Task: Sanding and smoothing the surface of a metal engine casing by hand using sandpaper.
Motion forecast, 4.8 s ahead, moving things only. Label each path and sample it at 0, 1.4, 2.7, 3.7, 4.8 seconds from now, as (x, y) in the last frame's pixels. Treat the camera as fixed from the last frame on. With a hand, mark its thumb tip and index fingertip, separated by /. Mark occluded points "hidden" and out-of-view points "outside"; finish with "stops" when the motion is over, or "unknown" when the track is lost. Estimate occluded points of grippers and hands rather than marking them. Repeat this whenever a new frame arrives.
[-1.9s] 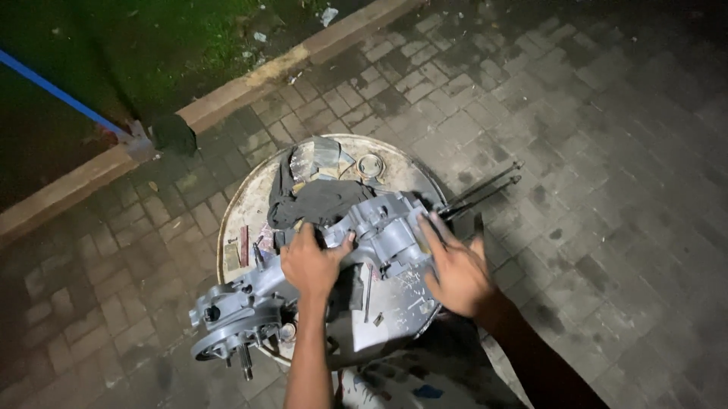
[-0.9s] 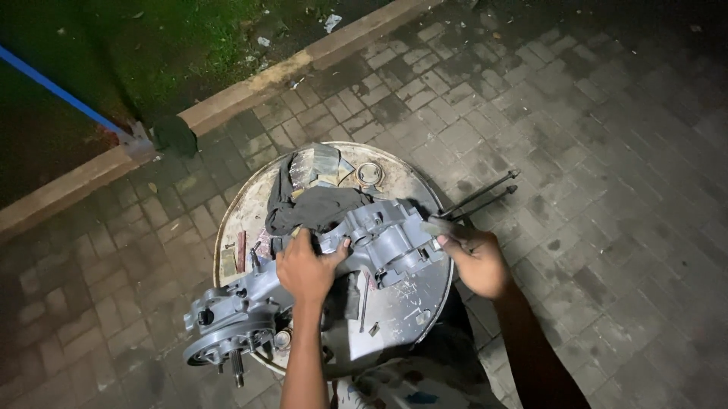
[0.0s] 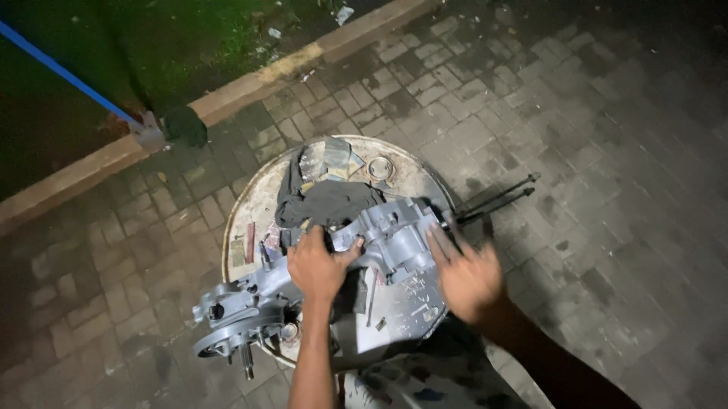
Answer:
small folded sandpaper piece: (442, 229) (438, 243) hidden hidden (385, 262)
left hand: (362, 244)/(326, 241) (362, 242)/(324, 243) (362, 242)/(327, 242) (361, 243)/(326, 240) (411, 291)/(382, 260)
right hand: (440, 260)/(425, 235) (447, 269)/(435, 263) (399, 264)/(392, 260) (392, 269)/(387, 269) (388, 200)/(413, 215)

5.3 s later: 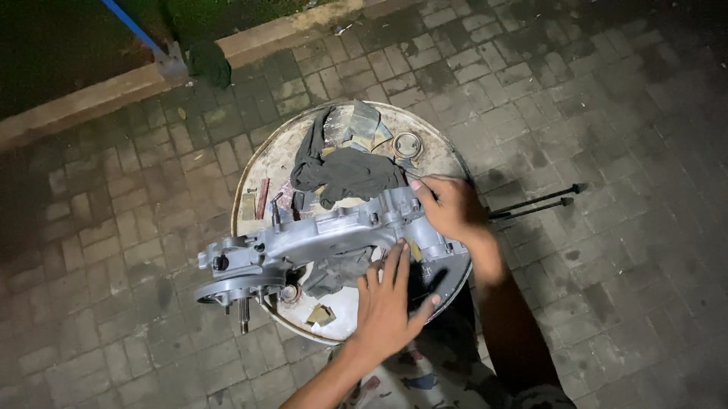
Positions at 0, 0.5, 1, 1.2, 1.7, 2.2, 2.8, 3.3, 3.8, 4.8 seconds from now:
small folded sandpaper piece: (412, 250) (411, 240) (413, 249) (408, 239) (416, 246) (430, 228) (445, 244) (439, 224) (443, 235) (439, 226)
left hand: (438, 293)/(407, 243) (440, 277)/(408, 231) (451, 297)/(411, 241) (452, 288)/(407, 233) (461, 285)/(418, 236) (467, 253)/(424, 229) (480, 254)/(438, 235) (485, 252)/(434, 223) (484, 263)/(435, 230) (482, 256)/(433, 225)
right hand: (416, 182)/(432, 204) (417, 182)/(426, 200) (417, 183)/(432, 203) (417, 184)/(427, 200) (419, 176)/(436, 198) (422, 176)/(429, 196) (425, 180)/(419, 192) (425, 181)/(422, 194) (429, 174)/(433, 199) (425, 176)/(430, 197)

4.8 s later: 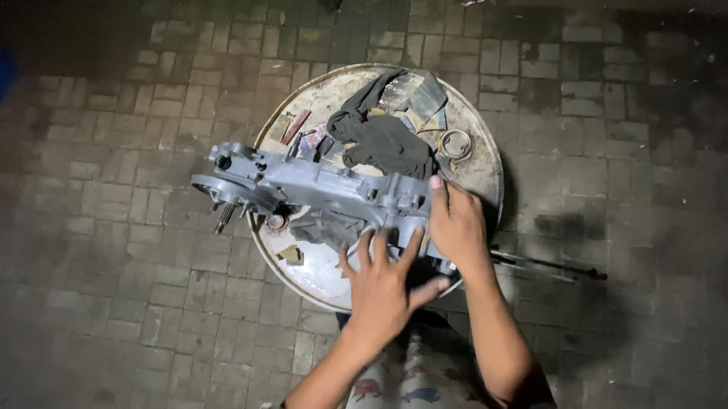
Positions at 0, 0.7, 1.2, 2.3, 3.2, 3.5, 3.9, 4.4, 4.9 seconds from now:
small folded sandpaper piece: (422, 236) (387, 237) (435, 257) (415, 231) (420, 247) (407, 229) (392, 230) (397, 234) (419, 228)
left hand: (445, 287)/(418, 232) (422, 280)/(387, 227) (447, 269)/(434, 243) (441, 274)/(412, 229) (442, 283)/(415, 238) (433, 267)/(402, 225) (428, 275)/(391, 225) (430, 282)/(396, 228) (465, 283)/(415, 224)

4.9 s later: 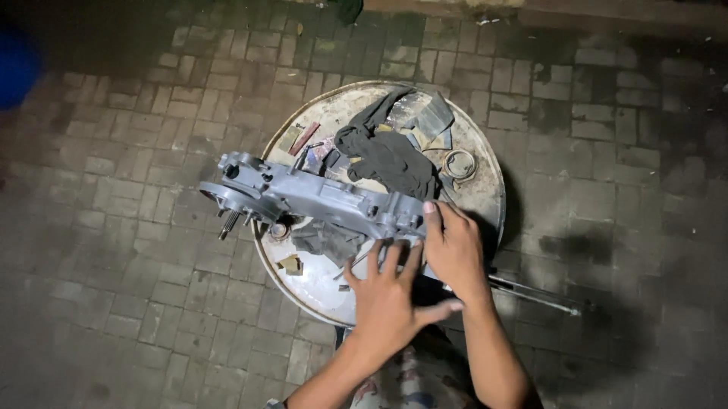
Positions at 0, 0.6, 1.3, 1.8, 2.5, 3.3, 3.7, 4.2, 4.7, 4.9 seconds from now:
small folded sandpaper piece: (417, 247) (408, 242) (389, 261) (367, 264) (385, 254) (380, 253) (372, 249) (382, 249) (384, 244) (378, 260)
left hand: (459, 304)/(413, 242) (441, 289)/(403, 242) (381, 268)/(381, 273) (359, 264)/(367, 269) (385, 273)/(384, 251) (411, 292)/(369, 241) (415, 291)/(363, 239) (413, 287)/(366, 231) (423, 289)/(372, 225) (416, 310)/(363, 241)

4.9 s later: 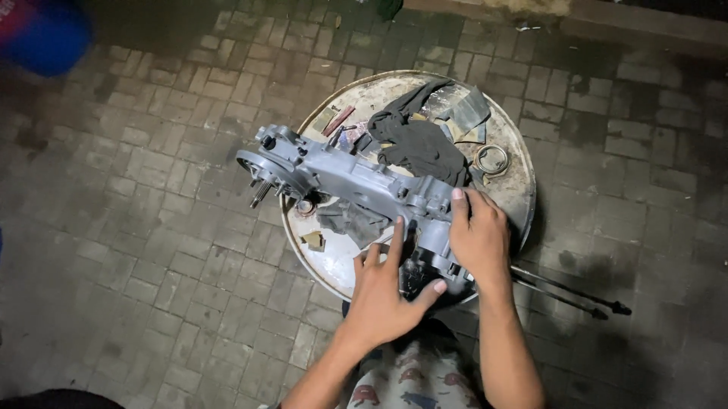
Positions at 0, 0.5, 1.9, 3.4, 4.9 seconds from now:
small folded sandpaper piece: (408, 235) (411, 233) (436, 237) (400, 245) (412, 223)
left hand: (442, 287)/(394, 216) (440, 276)/(393, 211) (464, 284)/(426, 218) (396, 253)/(398, 239) (401, 230)/(414, 219)

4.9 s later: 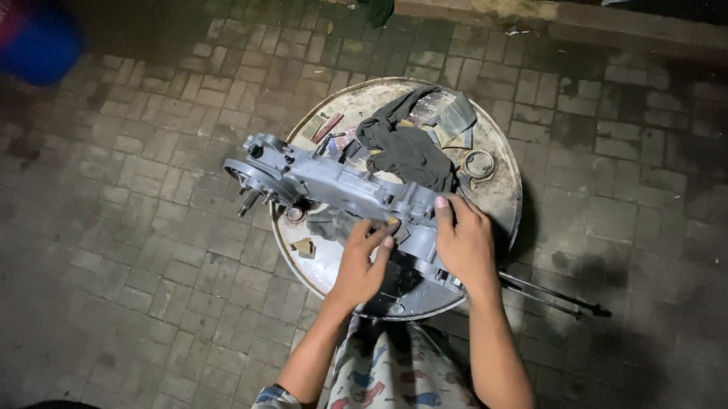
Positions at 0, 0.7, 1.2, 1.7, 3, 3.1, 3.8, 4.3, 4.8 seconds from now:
small folded sandpaper piece: (397, 229) (395, 227) (395, 224) (394, 225) (402, 228) (400, 227) (402, 228) (380, 242) (383, 214)
left hand: (386, 237)/(399, 226) (389, 218)/(383, 222) (393, 219)/(386, 226) (391, 215)/(387, 223) (394, 217)/(385, 230) (395, 219)/(385, 231) (397, 217)/(389, 227) (377, 232)/(369, 244) (392, 204)/(387, 210)
right hand: (442, 200)/(439, 200) (440, 200)/(439, 200) (439, 199)/(439, 199) (440, 200)/(440, 198) (439, 198)/(440, 199) (440, 198)/(440, 199) (440, 197)/(440, 197) (442, 197)/(439, 199) (445, 170)/(443, 184)

